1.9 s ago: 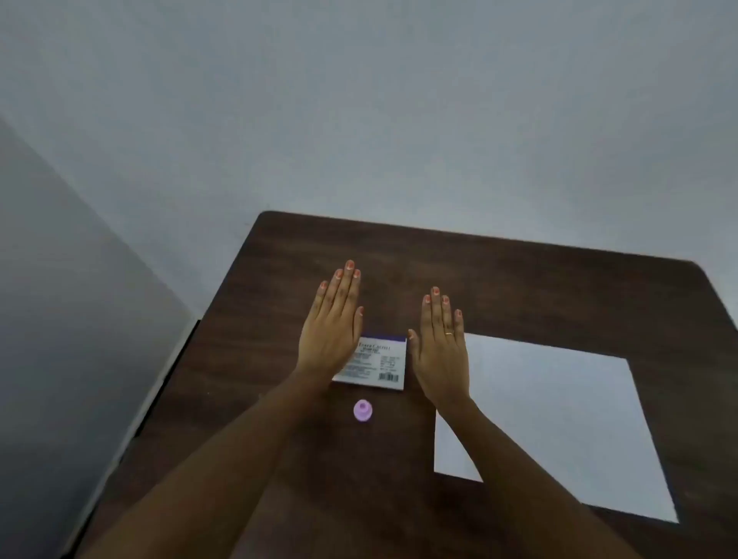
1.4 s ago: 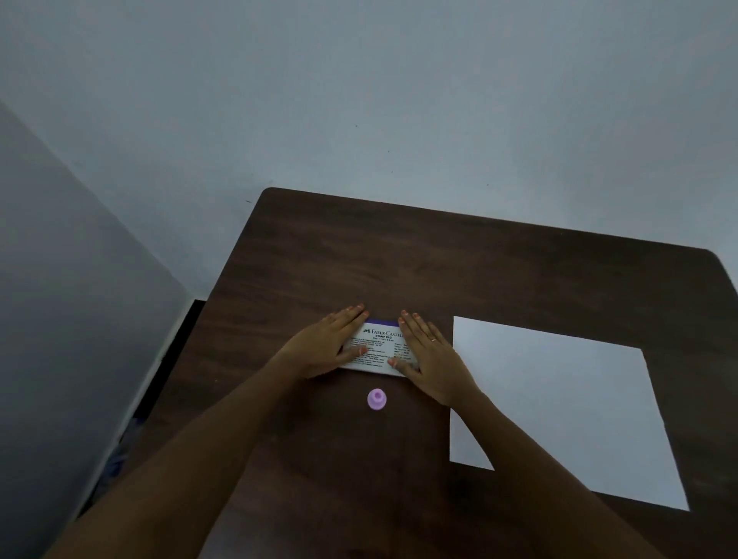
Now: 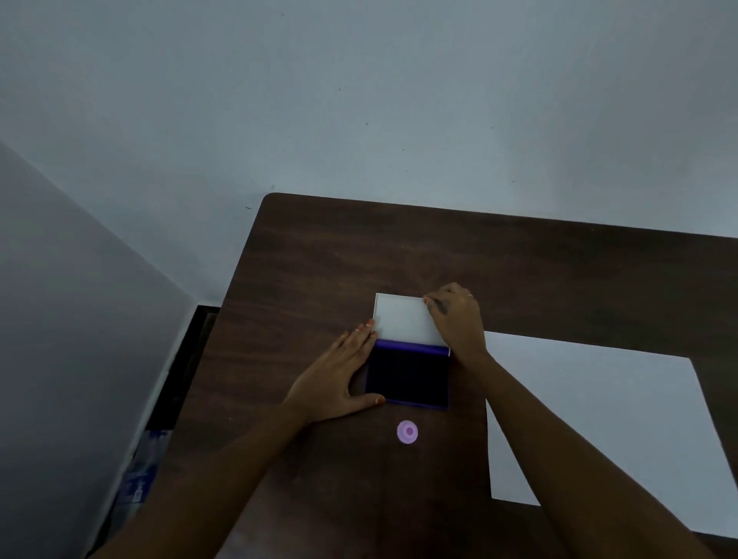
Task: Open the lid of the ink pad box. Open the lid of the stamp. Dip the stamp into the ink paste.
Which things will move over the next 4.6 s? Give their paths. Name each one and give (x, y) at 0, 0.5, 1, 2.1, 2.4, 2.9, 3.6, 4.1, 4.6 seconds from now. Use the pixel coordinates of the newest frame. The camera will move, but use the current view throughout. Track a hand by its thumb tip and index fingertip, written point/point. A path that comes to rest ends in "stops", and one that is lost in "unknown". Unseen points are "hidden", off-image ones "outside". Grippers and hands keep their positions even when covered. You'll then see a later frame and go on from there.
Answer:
small pink stamp: (407, 432) (407, 432) (406, 437) (426, 427) (434, 423) (439, 408) (392, 351) (386, 357) (386, 359)
stamp lid with yellow smiley face: hidden hidden hidden (417, 441) (394, 432) (393, 450) stops
left hand: (385, 394)/(376, 327) (387, 394)/(376, 328) (367, 409)/(370, 375) (426, 452)/(421, 427) (399, 443)/(390, 419) (402, 457)/(399, 429) (397, 402)/(371, 334) stops
right hand: (431, 301)/(431, 300) (431, 306)/(429, 299) (395, 430)/(397, 411) (431, 426)/(424, 419) (437, 431)/(438, 425) (448, 421)/(438, 403) (387, 350)/(393, 348) (381, 356)/(387, 349) (380, 358)/(386, 351)

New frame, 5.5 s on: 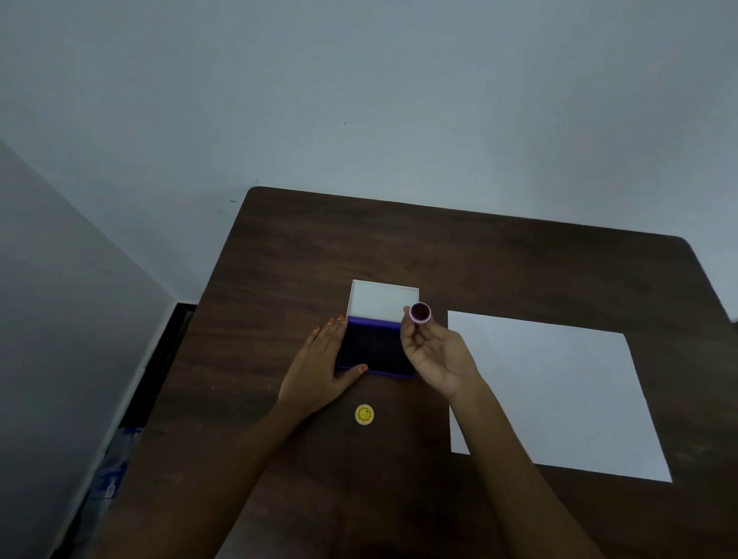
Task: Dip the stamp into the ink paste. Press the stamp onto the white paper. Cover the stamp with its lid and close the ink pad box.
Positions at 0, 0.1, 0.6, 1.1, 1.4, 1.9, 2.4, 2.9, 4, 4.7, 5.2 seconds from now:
small pink stamp: (420, 313) (427, 314) (487, 316) (489, 317) (471, 319) (462, 321) (460, 323) (461, 321) (517, 307) (510, 299) (445, 361)
left hand: (364, 363)/(345, 314) (365, 363)/(345, 315) (405, 361)/(412, 334) (500, 405)/(478, 347) (499, 408)/(470, 354) (501, 403)/(470, 362) (501, 406)/(470, 367) (500, 413)/(470, 370) (500, 402)/(470, 352) (475, 398)/(463, 349) (384, 429)/(371, 374)
right hand: (414, 315)/(404, 309) (421, 316)/(407, 308) (495, 316)/(486, 308) (488, 309)/(491, 312) (470, 314)/(475, 312) (460, 315)/(463, 318) (458, 319)/(463, 316) (457, 318)/(463, 314) (522, 306)/(514, 310) (518, 300)/(509, 296) (453, 363)/(449, 354)

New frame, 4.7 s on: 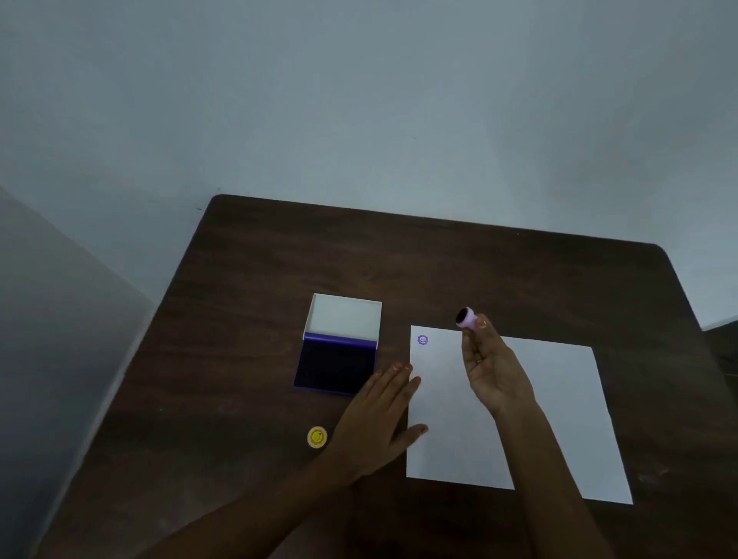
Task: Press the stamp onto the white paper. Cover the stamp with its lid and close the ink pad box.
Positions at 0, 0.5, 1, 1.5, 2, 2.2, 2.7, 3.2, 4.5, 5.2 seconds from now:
purple ink pad box with white hinged lid: (339, 345) (339, 345) (339, 345) (339, 345) (339, 345) (339, 345) (339, 345) (339, 345) (336, 365) (347, 372)
small pink stamp: (467, 319) (397, 387) (351, 415) (333, 409) (321, 413) (318, 418) (323, 420) stops
stamp lid with yellow smiley face: (317, 437) (317, 437) (316, 430) (309, 427) (310, 422) (306, 424) hidden hidden hidden hidden
left hand: (429, 422)/(420, 369) (336, 454)/(325, 396) (322, 434)/(324, 411) (304, 422)/(310, 417) (307, 419)/(315, 410) (308, 422)/(314, 412) (263, 399)/(278, 399) (282, 336)/(285, 324) (289, 390)/(295, 366) (322, 360)/(305, 321)
right hand: (474, 321)/(465, 317) (404, 387)/(401, 378) (358, 418)/(354, 406) (340, 409)/(334, 399) (310, 408)/(311, 408) (309, 417)/(311, 412) (314, 424)/(320, 404) (379, 325)/(379, 321) (372, 397)/(371, 373) (375, 371)/(385, 345)

